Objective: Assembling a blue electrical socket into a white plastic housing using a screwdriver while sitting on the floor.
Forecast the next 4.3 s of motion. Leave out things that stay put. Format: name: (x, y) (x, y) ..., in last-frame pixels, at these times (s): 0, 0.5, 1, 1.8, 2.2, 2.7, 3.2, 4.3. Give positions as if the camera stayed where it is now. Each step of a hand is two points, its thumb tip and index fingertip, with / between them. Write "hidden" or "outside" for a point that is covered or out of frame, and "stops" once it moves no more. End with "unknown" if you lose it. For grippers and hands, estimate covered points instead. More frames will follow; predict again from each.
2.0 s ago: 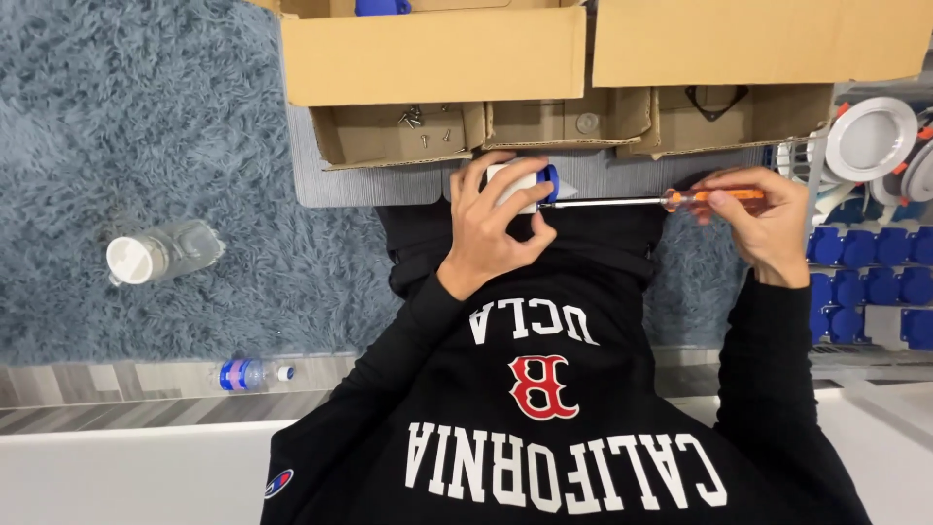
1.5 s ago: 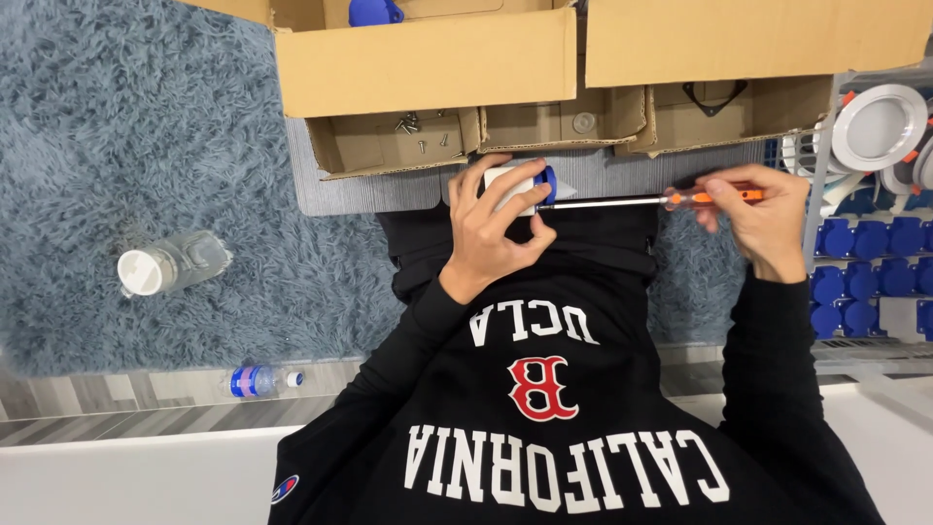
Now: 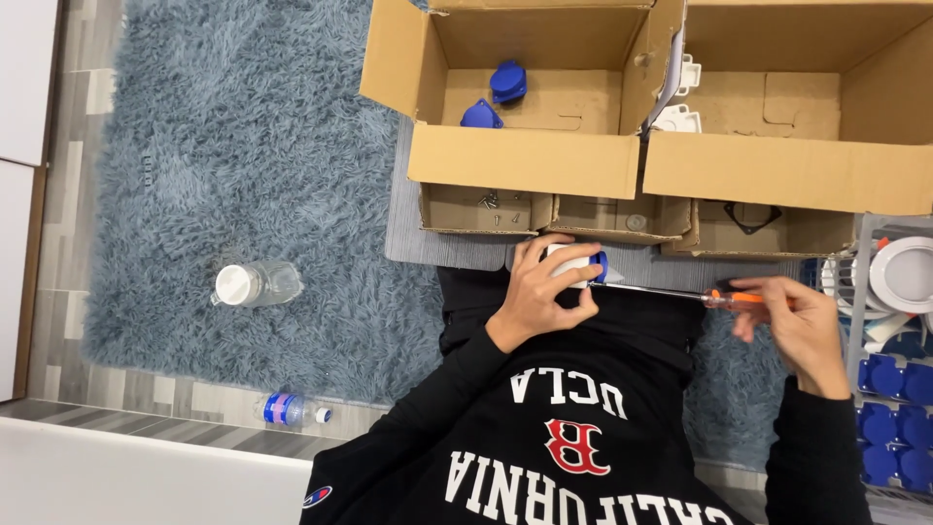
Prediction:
orange-handled screwdriver: (706, 298) (708, 295) (706, 295) (717, 302) (731, 305) (737, 296) (732, 286) (711, 300)
left hand: (585, 286)/(599, 274) (586, 288)/(598, 277) (586, 287)/(597, 277) (594, 286)/(597, 271) (601, 279)/(598, 272) (516, 220)/(514, 217) (595, 291)/(583, 244) (598, 284)/(599, 266)
right hand: (762, 278)/(733, 287) (747, 310)/(749, 286) (747, 305)/(753, 288) (760, 307)/(759, 296) (775, 315)/(784, 304) (787, 311)/(793, 297) (785, 309)/(780, 285) (767, 298)/(757, 291)

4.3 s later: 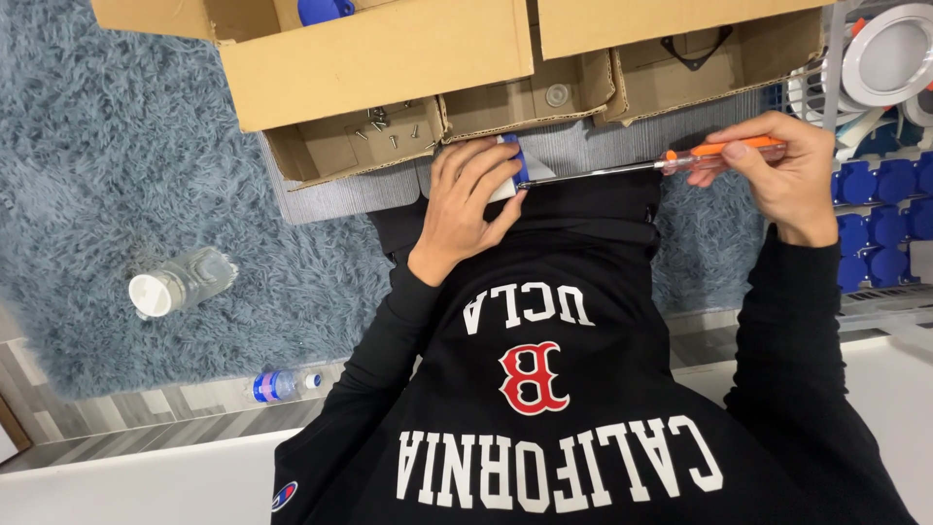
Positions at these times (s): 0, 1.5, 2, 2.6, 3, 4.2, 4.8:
right hand: (721, 147)/(710, 139) (700, 172)/(708, 145) (702, 143)/(698, 145) (703, 141)/(684, 148) (692, 179)/(691, 137) (690, 181)/(688, 143) (722, 166)/(729, 154)

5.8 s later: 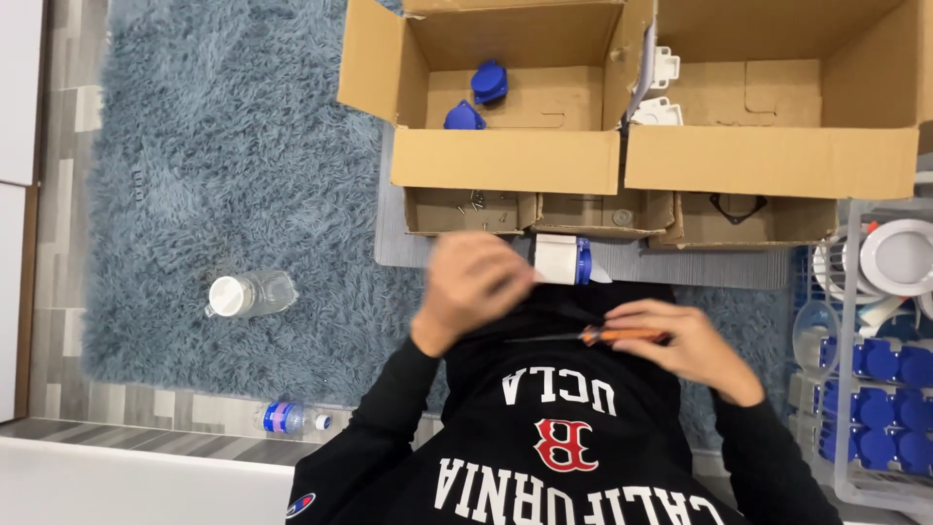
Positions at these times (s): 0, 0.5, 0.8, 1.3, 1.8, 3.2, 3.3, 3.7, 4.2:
orange-handled screwdriver: (583, 335) (576, 340) (579, 338) (575, 335) (590, 327) (590, 327) (590, 327) (583, 328) (623, 330)
blue socket with hinged lid: (583, 261) (579, 261) (574, 261) (549, 266) (569, 303) (542, 270) (538, 267) (518, 249) (502, 242)
left hand: (536, 269)/(525, 270) (578, 284)/(597, 260) (568, 287)/(590, 266) (566, 293)/(573, 253) (588, 335)/(573, 297) (549, 306)/(524, 256) (531, 298)/(520, 248) (477, 246)/(511, 220) (472, 221)/(509, 223)
right hand: (615, 345)/(606, 325) (600, 353)/(592, 340) (595, 351)/(588, 338) (591, 350)/(584, 337) (622, 296)/(611, 280) (802, 230)/(804, 214) (756, 255)/(753, 260) (599, 345)/(599, 329) (656, 355)/(636, 324)

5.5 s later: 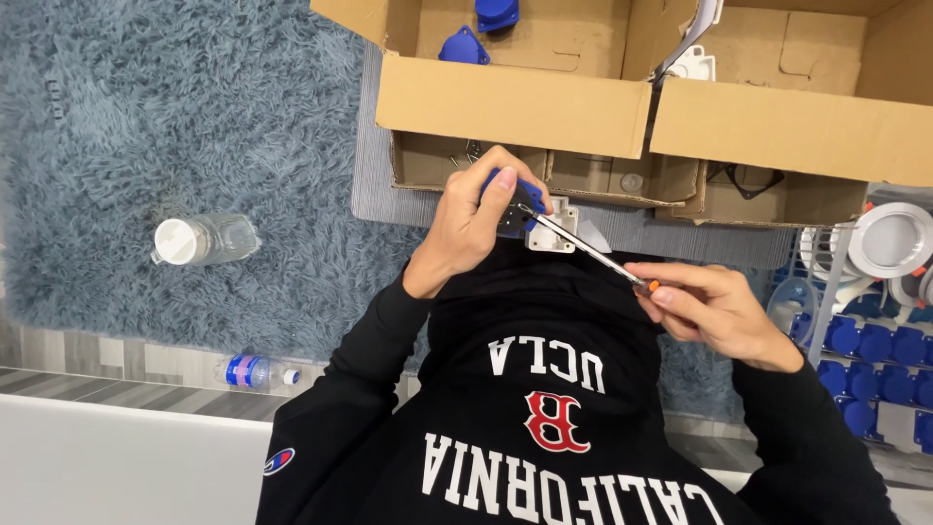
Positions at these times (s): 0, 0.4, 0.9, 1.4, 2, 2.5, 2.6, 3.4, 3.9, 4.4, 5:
orange-handled screwdriver: (620, 270) (612, 270) (615, 260) (611, 243) (610, 253) (614, 259) (615, 262) (595, 259) (594, 270) (559, 300) (537, 301)
blue socket with hinged lid: (516, 203) (518, 197) (496, 186) (518, 183) (522, 185) (496, 173) (498, 172) (515, 186) (510, 198) (469, 186) (558, 221)
left hand: (514, 170)/(533, 191) (514, 169)/(543, 186) (470, 147)/(512, 162) (510, 140)/(531, 171) (523, 151)/(553, 172) (482, 132)/(520, 148) (480, 131)/(518, 147) (514, 145)/(543, 169) (496, 168)/(532, 173) (427, 168)/(484, 150) (560, 215)/(587, 198)
right hand: (661, 295)/(632, 265) (646, 295)/(626, 274) (641, 283)/(624, 257) (641, 268)/(630, 252) (640, 281)/(631, 258) (640, 281)/(628, 256) (636, 282)/(625, 259) (632, 289)/(613, 271) (624, 292)/(605, 276) (577, 313)/(566, 293) (565, 284)/(608, 230)

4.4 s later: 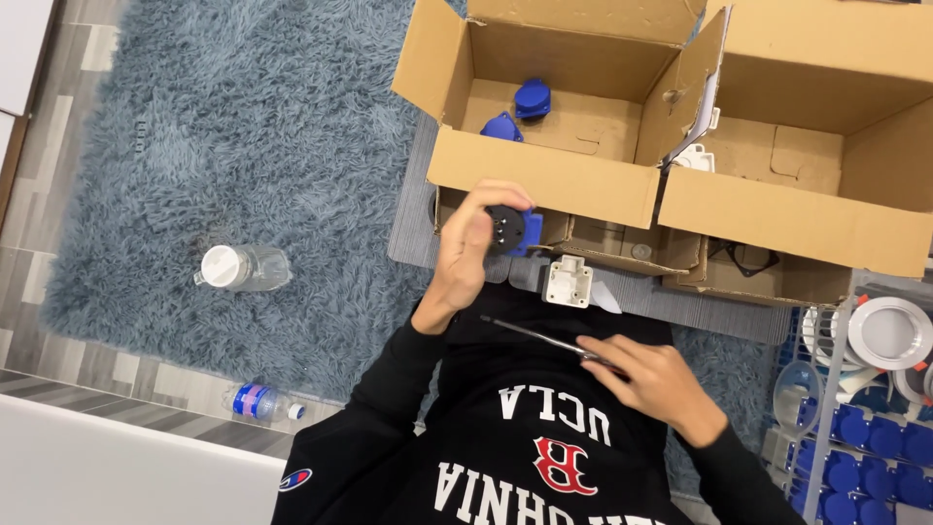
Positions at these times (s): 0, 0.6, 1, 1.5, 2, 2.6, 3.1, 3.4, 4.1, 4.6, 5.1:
blue socket with hinged lid: (512, 230) (582, 269) (604, 295) (615, 307) (613, 311) (611, 320) (607, 308) (606, 311) (598, 289) (599, 281) (604, 273)
left hand: (480, 211)/(526, 203) (585, 262)/(608, 253) (604, 273)/(628, 253) (599, 279)/(617, 302) (598, 292)/(613, 316) (601, 291)/(619, 302) (597, 285)/(623, 302) (599, 291)/(629, 279) (596, 300)/(619, 265) (603, 300)/(612, 253) (612, 298)/(616, 249)
right hand: (591, 364)/(581, 344) (583, 330)/(626, 281) (569, 305)/(611, 261) (687, 313)/(635, 283) (692, 308)/(641, 288) (582, 362)/(630, 298) (628, 367)/(645, 302) (570, 343)/(634, 294) (620, 300)/(627, 259) (610, 305)/(628, 278) (640, 298)/(649, 254)

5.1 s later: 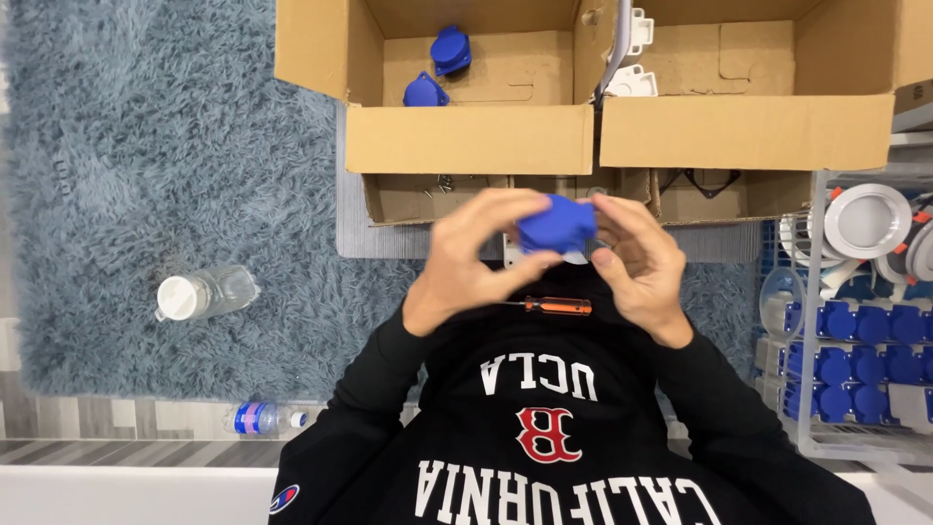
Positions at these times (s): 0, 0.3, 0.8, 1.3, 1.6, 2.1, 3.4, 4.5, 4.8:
blue socket with hinged lid: (555, 227) (477, 80) (515, 97) stops
white plastic housing: (518, 252) (526, 245) (533, 252) (551, 266) (573, 250) (577, 249) (594, 236) (754, 18) (700, 18)
left hand: (559, 257)/(551, 204) (486, 117)/(467, 69) (476, 214)/(468, 195) (531, 288)/(524, 211) (559, 282)/(553, 224) (576, 292)/(547, 211) (546, 264)/(551, 191) (565, 280)/(562, 254) (574, 291)/(574, 266)
right hand: (595, 248)/(598, 197) (526, 276)/(526, 258) (529, 275)/(531, 270) (558, 316)/(560, 292) (587, 281)/(577, 213) (625, 244)/(573, 210) (555, 282)/(640, 228) (702, 42)/outside (667, 37)/outside

